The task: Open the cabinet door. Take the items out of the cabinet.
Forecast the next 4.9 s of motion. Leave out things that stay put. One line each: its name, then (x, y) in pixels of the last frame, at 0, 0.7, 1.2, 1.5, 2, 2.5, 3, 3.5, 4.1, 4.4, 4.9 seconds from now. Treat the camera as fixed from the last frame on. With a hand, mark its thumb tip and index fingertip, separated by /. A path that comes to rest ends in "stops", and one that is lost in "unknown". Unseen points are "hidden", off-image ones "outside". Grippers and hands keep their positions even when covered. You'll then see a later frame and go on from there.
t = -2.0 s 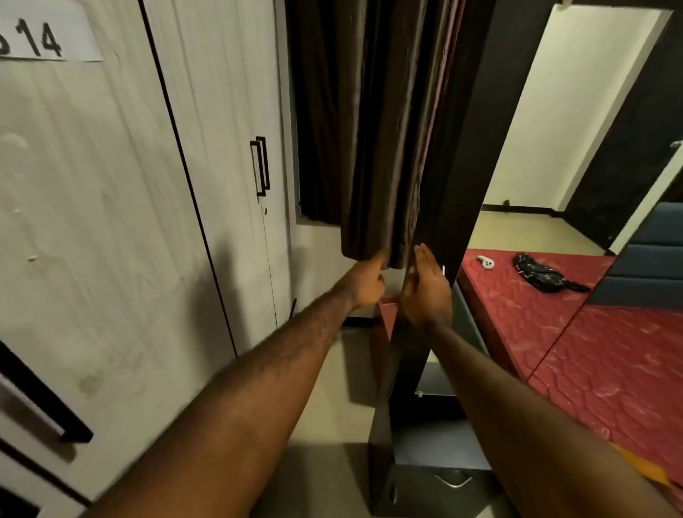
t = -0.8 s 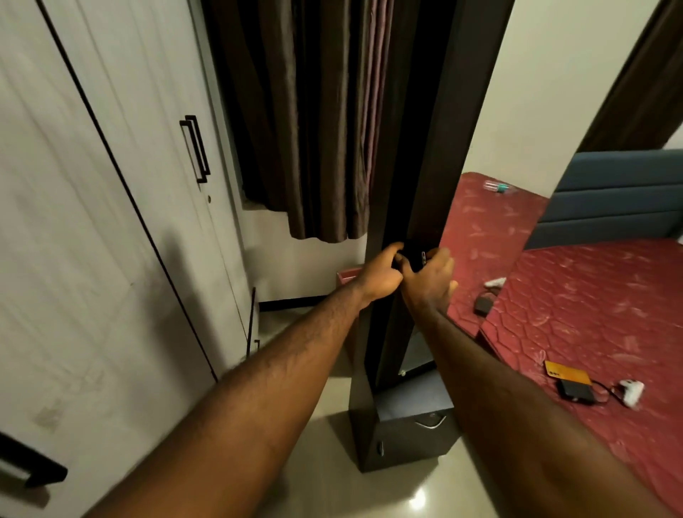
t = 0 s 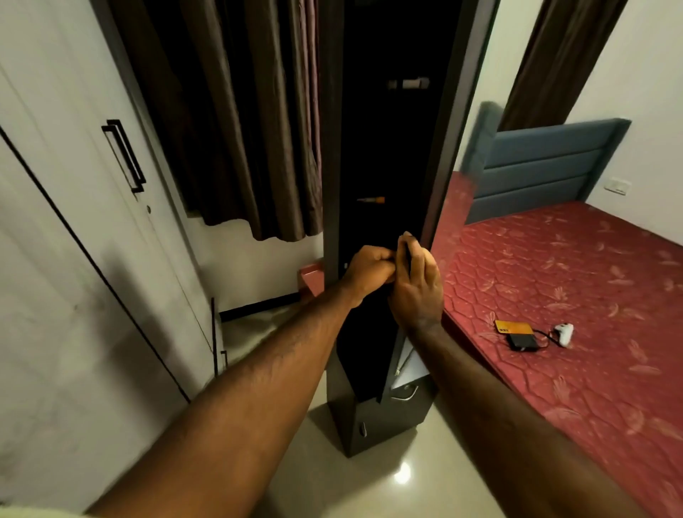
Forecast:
black mirrored cabinet door: (454, 182) (539, 188) (576, 191) (594, 189) (596, 191) (496, 293) stops
small dark bottle with white cap: (406, 84) (406, 84) (406, 84) (406, 84) (406, 84) (406, 84) (406, 84) (412, 83) (421, 77) (442, 99) (425, 229)
small dark bottle with blue-white label: (422, 82) (422, 82) (422, 82) (422, 82) (422, 82) (422, 82) (422, 82) (428, 80) (441, 72) (464, 82) (447, 212)
left hand: (398, 267)/(405, 266) (474, 293)/(486, 289) (509, 307)/(550, 266) (528, 305)/(560, 263) (536, 296)/(562, 258) (473, 249)/(488, 211) (427, 147)/(437, 112) (407, 87)/(413, 67) (420, 81)/(419, 75) (442, 110)/(439, 96) (428, 233)/(425, 226)
right hand: (399, 274)/(408, 240) (470, 301)/(501, 272) (514, 296)/(561, 272) (552, 289)/(599, 262) (554, 289)/(593, 261) (489, 248)/(510, 216) (450, 141)/(457, 108) (433, 78)/(423, 60) (434, 80)/(428, 60) (455, 93)/(454, 76) (440, 214)/(444, 207)

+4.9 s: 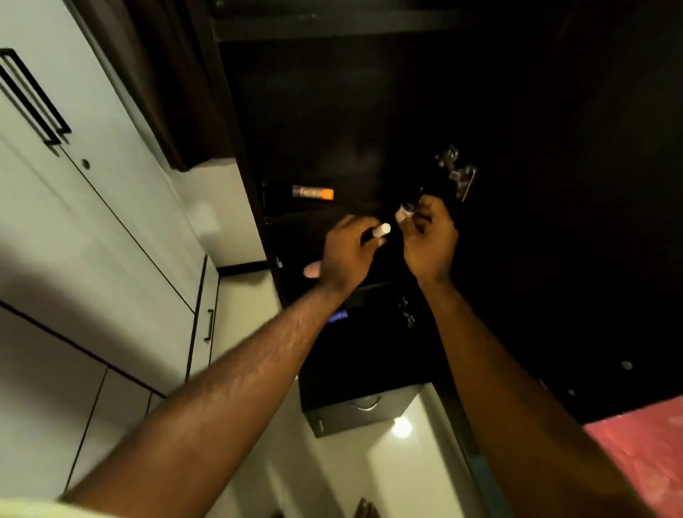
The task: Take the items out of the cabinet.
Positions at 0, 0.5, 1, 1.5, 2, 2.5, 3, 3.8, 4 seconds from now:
small dark bottle with white cap: (378, 232) (385, 331) (395, 339) (405, 347) stops
small dark bottle with blue-white label: (406, 213) (411, 348) (414, 360) stops
left hand: (380, 238)/(378, 227) (391, 338)/(386, 330) (397, 345)/(392, 336) (408, 352)/(405, 345) (406, 356)/(405, 343) (389, 350)/(391, 340) (361, 309)/(362, 297) (305, 195)/(305, 174) (305, 200)/(305, 178)
right hand: (402, 212)/(411, 201) (402, 348)/(410, 340) (412, 356)/(415, 352) (416, 363)/(419, 359) (415, 365)/(418, 359) (400, 361)/(407, 360) (368, 315)/(372, 311) (306, 190)/(312, 162) (310, 195)/(312, 189)

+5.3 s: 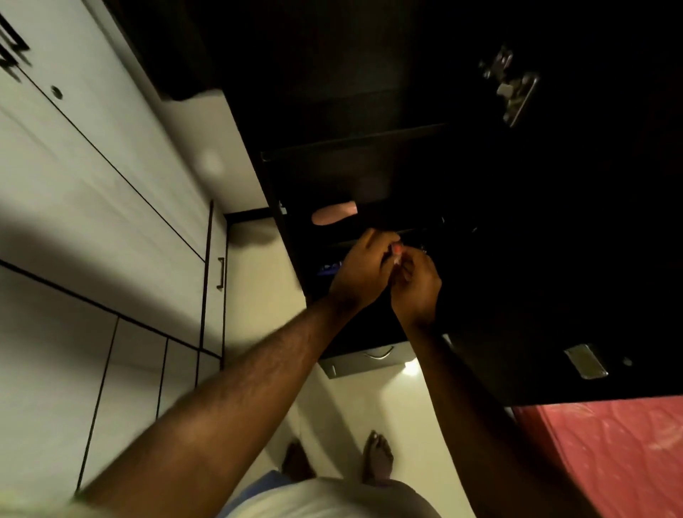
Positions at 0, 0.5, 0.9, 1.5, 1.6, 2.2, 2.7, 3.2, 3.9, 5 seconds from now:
small tube with orange cap: (397, 253) (419, 324) (422, 323) stops
peach-pink bottle: (334, 213) (334, 213) (334, 213) (334, 213) (334, 213) (334, 213) (335, 211) (340, 219) (369, 265) (411, 299)
left hand: (392, 254)/(394, 239) (384, 328)/(385, 305) (402, 327)/(402, 315) (397, 329)/(394, 314) (389, 338)/(389, 314) (357, 277)/(357, 263) (323, 224)/(321, 207) (332, 234)/(329, 215) (367, 266)/(368, 253) (386, 320)/(382, 302)
right hand: (395, 264)/(398, 255) (411, 324)/(418, 318) (424, 320)/(421, 318) (414, 325)/(419, 325) (410, 332)/(420, 335) (358, 262)/(363, 260) (343, 211)/(351, 191) (349, 218)/(347, 209) (369, 278)/(373, 260) (409, 296)/(409, 299)

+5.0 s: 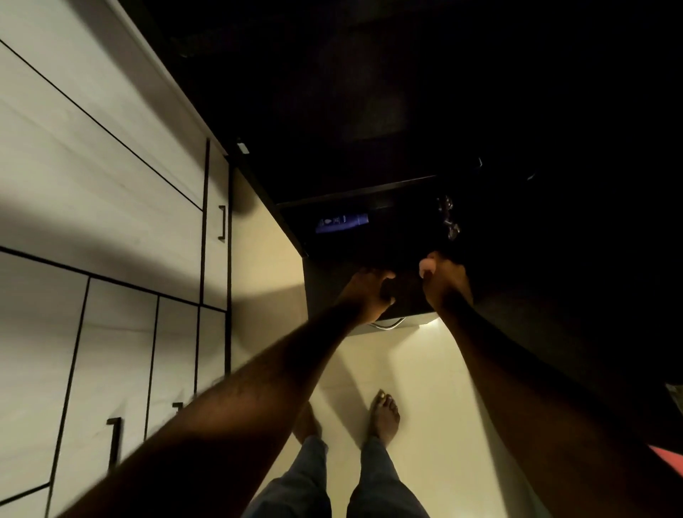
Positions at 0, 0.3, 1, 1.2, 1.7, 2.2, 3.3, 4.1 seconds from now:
blue bottle: (341, 223) (341, 223) (341, 223) (341, 223) (341, 223) (350, 227) (426, 265) (427, 273)
left hand: (393, 296)/(390, 272) (391, 293)/(387, 268) (376, 287)/(370, 266) (351, 267)/(347, 256) (336, 227)/(329, 220) (339, 222)/(333, 218) (413, 261)/(418, 243) (392, 277)/(406, 254)
right hand: (426, 265)/(425, 268) (426, 264)/(428, 266) (408, 258)/(411, 240) (372, 254)/(373, 234) (358, 232)/(365, 213) (358, 244)/(372, 225) (421, 267)/(427, 256) (416, 275)/(421, 267)

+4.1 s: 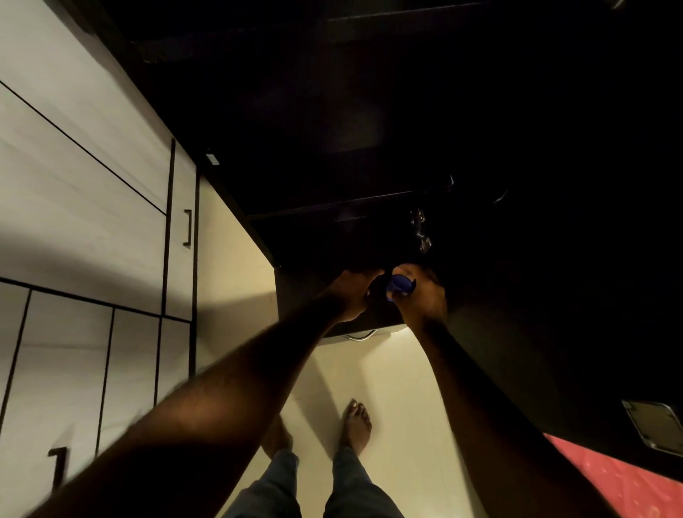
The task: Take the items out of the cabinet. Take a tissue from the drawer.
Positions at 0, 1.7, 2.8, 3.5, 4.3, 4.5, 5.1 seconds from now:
dark drawer with curved metal handle: (361, 335) hidden (367, 367) (371, 370) (375, 365) (374, 360) (376, 341)
white tissue: hidden hidden (345, 353) (321, 352) (351, 363) (347, 361) (341, 319)

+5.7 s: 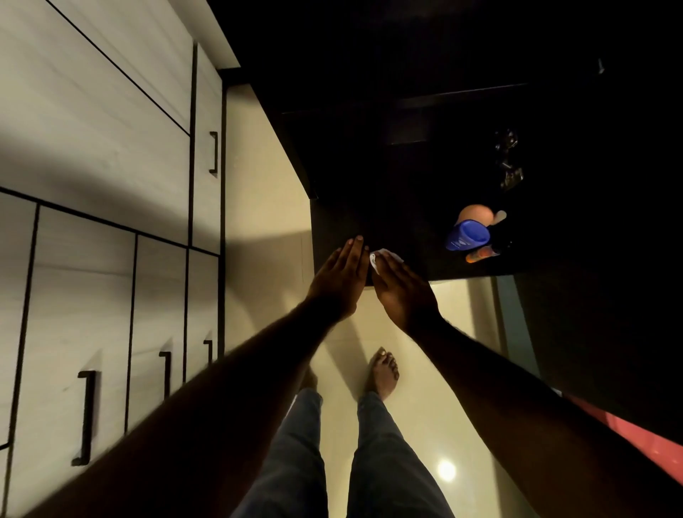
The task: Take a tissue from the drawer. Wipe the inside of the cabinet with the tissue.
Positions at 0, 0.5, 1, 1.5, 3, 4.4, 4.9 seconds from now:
white tissue: (382, 257) (383, 256) (395, 172) hidden hidden hidden hidden
left hand: (351, 277)/(366, 243) (354, 287)/(367, 239) (404, 215)/(380, 123) unknown
right hand: (379, 271)/(378, 255) (377, 284)/(372, 259) (392, 182)/(386, 148) unknown

